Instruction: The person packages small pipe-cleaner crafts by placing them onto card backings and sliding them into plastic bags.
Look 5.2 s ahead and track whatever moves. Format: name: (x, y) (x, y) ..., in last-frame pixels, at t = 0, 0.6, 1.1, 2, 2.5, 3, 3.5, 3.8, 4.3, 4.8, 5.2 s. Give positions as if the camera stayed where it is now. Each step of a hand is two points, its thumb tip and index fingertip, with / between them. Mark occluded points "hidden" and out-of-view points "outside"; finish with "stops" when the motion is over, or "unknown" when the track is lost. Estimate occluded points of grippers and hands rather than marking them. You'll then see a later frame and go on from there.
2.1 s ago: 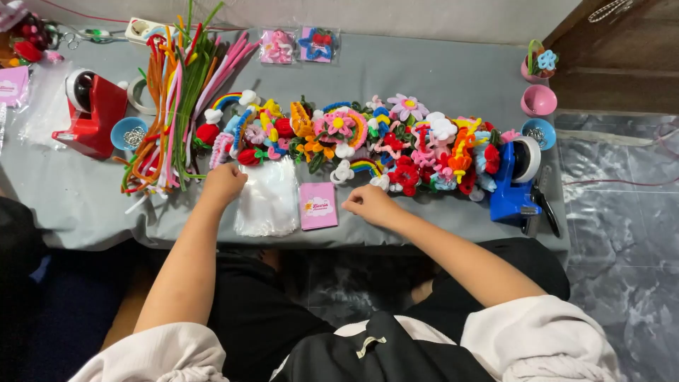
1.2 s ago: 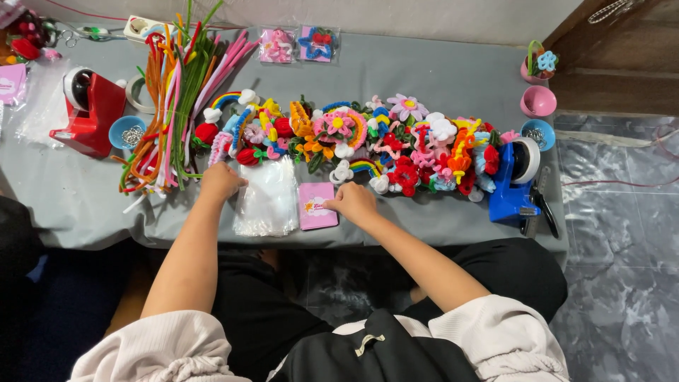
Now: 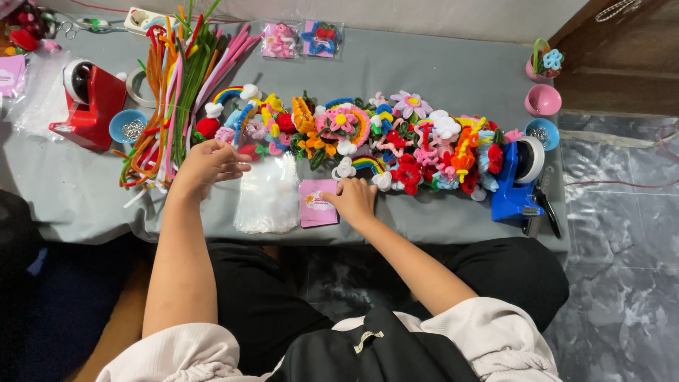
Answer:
pink backing card: (319, 201) (343, 178) (425, 73) (393, 128) (379, 159) (378, 170) (369, 201) (367, 206) (360, 205) (356, 204) (339, 183)
clear plastic bag: (262, 160) (267, 136) (364, 139) (371, 158) (370, 166) (372, 176) (372, 196) (370, 201) (366, 200) (362, 199) (341, 179)
left hand: (235, 158)/(235, 153) (261, 146)/(258, 135) (359, 150)/(358, 144) (360, 157)/(361, 158) (360, 163)/(361, 165) (363, 182)/(362, 181) (375, 193)/(368, 196) (374, 196)/(369, 197) (368, 194)/(368, 193) (359, 194)/(363, 190) (341, 176)/(348, 168)
right hand: (321, 197)/(339, 199) (352, 174)/(352, 173) (462, 81)/(463, 73) (425, 123)/(422, 113) (405, 143)/(397, 136) (397, 157)/(390, 144) (394, 191)/(380, 178) (397, 192)/(378, 183) (396, 190)/(373, 181) (391, 187)/(368, 174) (402, 152)/(388, 131)

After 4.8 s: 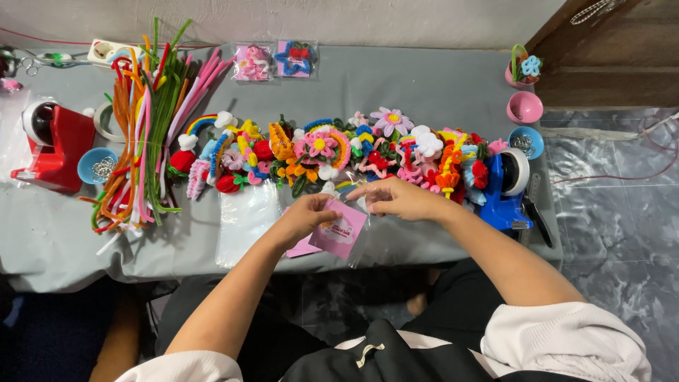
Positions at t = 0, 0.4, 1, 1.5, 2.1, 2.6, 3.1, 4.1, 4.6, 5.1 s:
pink backing card: (338, 229) (319, 210) (275, 175) (276, 178) (281, 182) (290, 188) (287, 188) (269, 178) (219, 164) (139, 175)
clear plastic bag: (345, 223) (321, 204) (276, 164) (277, 167) (283, 170) (291, 177) (289, 177) (270, 166) (219, 153) (132, 158)
pink, orange and green pipe-cleaner rainbow with white clouds: (338, 142) (338, 142) (338, 142) (337, 142) (377, 127) (378, 135) (373, 140) (359, 149) stops
left hand: (341, 219)/(344, 214) (320, 202)/(327, 193) (277, 163)/(277, 156) (278, 167)/(278, 159) (283, 173)/(286, 164) (291, 181)/(295, 171) (289, 180)/(292, 170) (270, 168)/(271, 157) (218, 153)/(216, 141) (128, 167)/(129, 159)
right hand: (372, 209)/(349, 197) (381, 173)/(365, 153) (353, 165)/(351, 163) (346, 157)/(348, 157) (388, 140)/(390, 142) (391, 147)/(389, 143) (385, 156)/(380, 145) (378, 156)/(368, 141) (376, 156)/(370, 138) (309, 105)/(307, 98)

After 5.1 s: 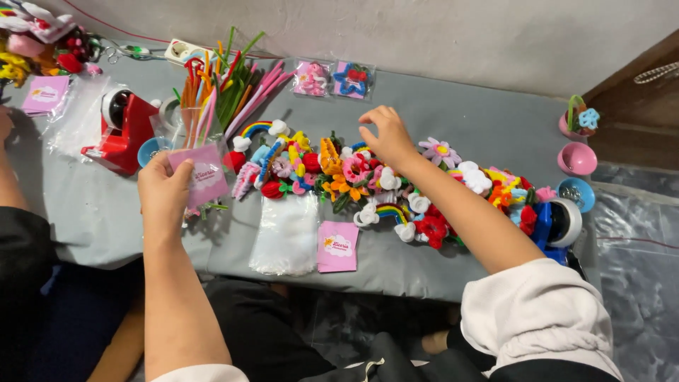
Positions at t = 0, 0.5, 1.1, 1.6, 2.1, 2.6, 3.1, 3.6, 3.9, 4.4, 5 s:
pink backing card: (198, 175) (193, 169) (200, 171) (243, 168) (358, 211) (374, 209) (373, 212) (374, 218) (376, 223) stops
clear plastic bag: (196, 158) (192, 151) (198, 152) (243, 154) (362, 195) (380, 195) (381, 198) (380, 204) stops
red, yellow and blue pipe-cleaner rainbow with white clouds: (257, 129) (256, 127) (259, 120) (320, 127) (411, 189) (422, 215) (424, 217) (426, 216) (427, 213) (423, 206) (421, 200)
left hand: (191, 167)/(193, 159) (192, 160)/(194, 152) (193, 162)/(198, 152) (230, 157)/(188, 111) (375, 204)/(370, 199) (386, 212)/(381, 207) (385, 211)/(380, 208) (386, 214)/(379, 213) (388, 210)/(384, 214) (387, 202)/(386, 208) (380, 195)/(385, 201)
right hand: (362, 130)/(362, 123) (279, 122)/(285, 120) (277, 125)/(278, 114) (342, 144)/(344, 129) (418, 211)/(418, 197) (432, 189)/(413, 188) (434, 210)/(424, 197) (436, 208)/(431, 196) (433, 207)/(425, 198) (419, 225)/(415, 195) (413, 231)/(416, 189)

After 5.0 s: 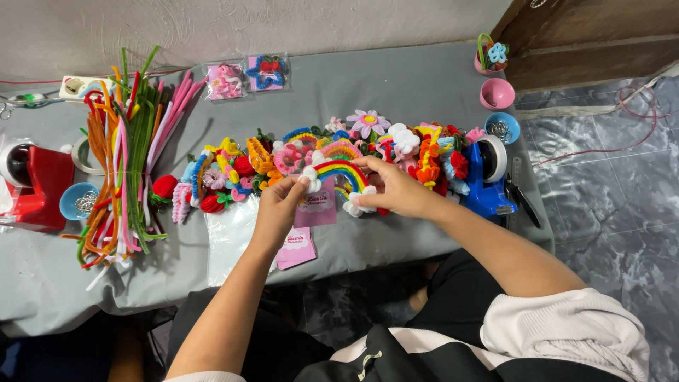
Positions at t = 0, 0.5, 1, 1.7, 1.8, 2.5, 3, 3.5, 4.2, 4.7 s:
red, yellow and blue pipe-cleaner rainbow with white clouds: (339, 172) (339, 171) (340, 169) (338, 165) (338, 165) (337, 159) stops
right hand: (352, 203)/(347, 163) (354, 191)/(346, 161) (363, 193)/(353, 158) (362, 183)/(360, 171) (363, 182)/(360, 171) (361, 179)/(360, 168) (365, 173)/(365, 163) (360, 177)/(360, 169) (355, 179)/(358, 178) (352, 176)/(357, 176)

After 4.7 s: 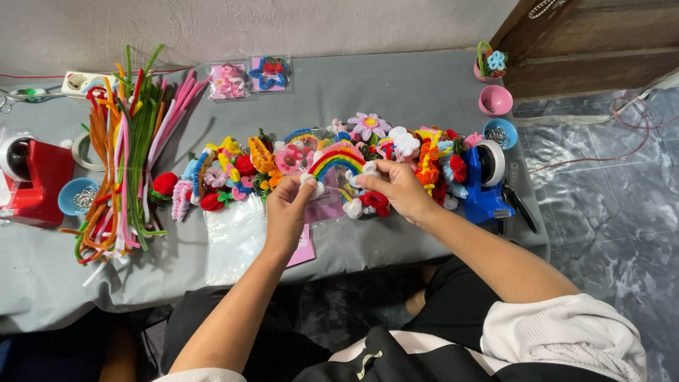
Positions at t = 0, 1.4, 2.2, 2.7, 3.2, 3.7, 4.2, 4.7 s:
pink backing card: (323, 198) (318, 205) (318, 207) (324, 219) (330, 233) stops
clear plastic bag: (320, 186) (321, 193) (327, 198) (335, 210) (339, 221) stops
red, yellow and blue pipe-cleaner rainbow with white clouds: (338, 159) (390, 136) (392, 143) (374, 169) (368, 175) (362, 185) (350, 185) (350, 178)
left hand: (317, 181)/(319, 180) (301, 194)/(296, 149) (313, 199)/(315, 174) (323, 208)/(329, 186) (327, 213)/(337, 195) (340, 219)/(344, 205) (340, 204)/(340, 199) (345, 209)/(342, 207)
right hand: (354, 177)/(359, 177) (401, 135)/(397, 123) (403, 138)/(398, 127) (382, 166)/(376, 155) (377, 169)/(371, 161) (364, 184)/(359, 174) (370, 190)/(365, 179) (377, 179)/(371, 166)

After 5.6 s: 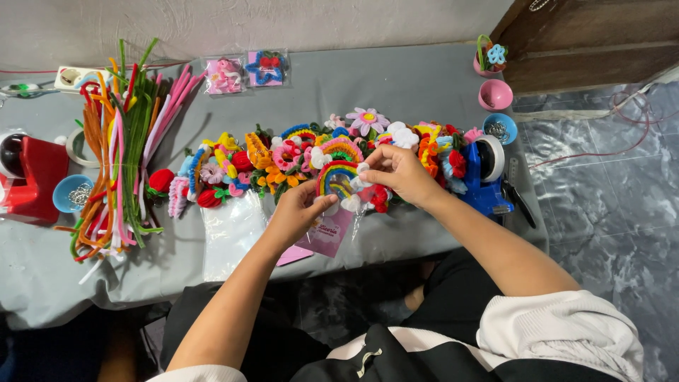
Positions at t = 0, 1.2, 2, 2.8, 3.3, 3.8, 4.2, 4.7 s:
pink backing card: (326, 228) (332, 218) (330, 219) (316, 191) stops
clear plastic bag: (333, 218) (340, 209) (340, 210) (329, 186) stops
red, yellow and blue pipe-cleaner rainbow with white clouds: (337, 174) (347, 180) (351, 180) (352, 161) (353, 157) (356, 179) (353, 177) (348, 180)
left hand: (340, 200)/(336, 196) (339, 215)/(340, 199) (338, 209)/(338, 203) (299, 180)/(306, 162) (308, 180)/(310, 164) (306, 181)/(311, 171) (309, 173)/(314, 165) (293, 162)/(310, 166)
right hand: (358, 177)/(362, 167) (363, 181)/(358, 176) (363, 187)/(357, 180) (362, 175)/(361, 165) (358, 172)/(361, 165) (365, 181)/(363, 175) (359, 177)/(359, 170) (357, 187)/(349, 160)

